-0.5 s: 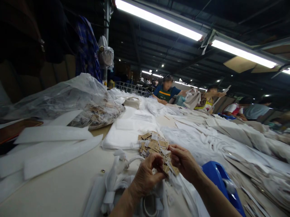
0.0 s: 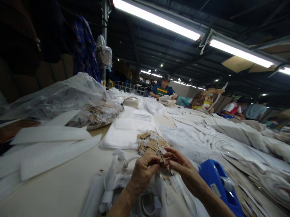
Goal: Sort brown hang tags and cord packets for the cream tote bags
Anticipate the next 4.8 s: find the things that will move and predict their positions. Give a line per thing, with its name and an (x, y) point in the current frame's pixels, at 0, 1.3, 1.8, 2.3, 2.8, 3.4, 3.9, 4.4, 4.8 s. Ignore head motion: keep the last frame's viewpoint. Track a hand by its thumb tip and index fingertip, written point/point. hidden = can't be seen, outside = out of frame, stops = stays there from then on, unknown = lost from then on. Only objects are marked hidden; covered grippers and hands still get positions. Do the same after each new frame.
brown hang tag with cord and small clear packet: (164, 164) (173, 167) (176, 172) (177, 179) (177, 184) (171, 180) (176, 178) (182, 180) (183, 183)
right hand: (167, 163)/(164, 151) (181, 170)/(173, 155) (177, 176)/(171, 173) (169, 184)/(173, 177) (169, 188)/(169, 175) (174, 186)/(172, 185) (182, 181)/(181, 177) (187, 185)/(182, 173) (183, 178)/(183, 189)

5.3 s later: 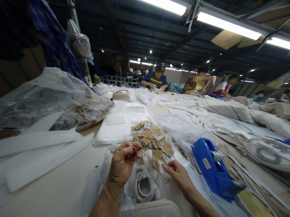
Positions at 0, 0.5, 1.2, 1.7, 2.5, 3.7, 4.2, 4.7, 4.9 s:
brown hang tag with cord and small clear packet: (165, 169) (157, 156) (150, 157) (153, 159) (157, 158) (152, 155) (156, 154) (151, 156) (149, 157)
left hand: (135, 149)/(132, 151) (135, 150)/(133, 153) (131, 148)/(130, 152) (134, 150)/(134, 154) (135, 148)/(139, 152) unknown
right hand: (163, 162)/(167, 167) (156, 160)/(156, 162) (141, 154)/(140, 156) (145, 152)/(143, 153) (152, 140)/(152, 144) (142, 155)/(142, 152) (138, 153)/(147, 149) (142, 153)/(139, 149) (148, 154)/(144, 151)

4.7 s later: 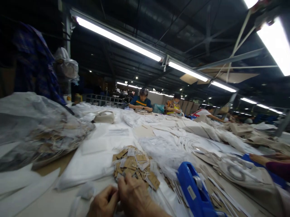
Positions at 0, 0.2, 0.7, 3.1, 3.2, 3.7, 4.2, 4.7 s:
brown hang tag with cord and small clear packet: (134, 194) (132, 197) (124, 203) (122, 193) (118, 198) (113, 216) (138, 168) hidden
left hand: (119, 188)/(118, 201) (117, 187)/(118, 196) (115, 187)/(118, 194) (114, 194)/(113, 187) (111, 194)/(111, 188) outside/(106, 211) (110, 187)/(115, 187) (106, 181)/(109, 173)
right hand: (124, 191)/(121, 186) (131, 192)/(127, 189) (134, 213)/(132, 208) (118, 196)/(122, 189) (125, 186)/(127, 184) (126, 199)/(117, 192) (132, 170)/(131, 177) (140, 205)/(143, 189)

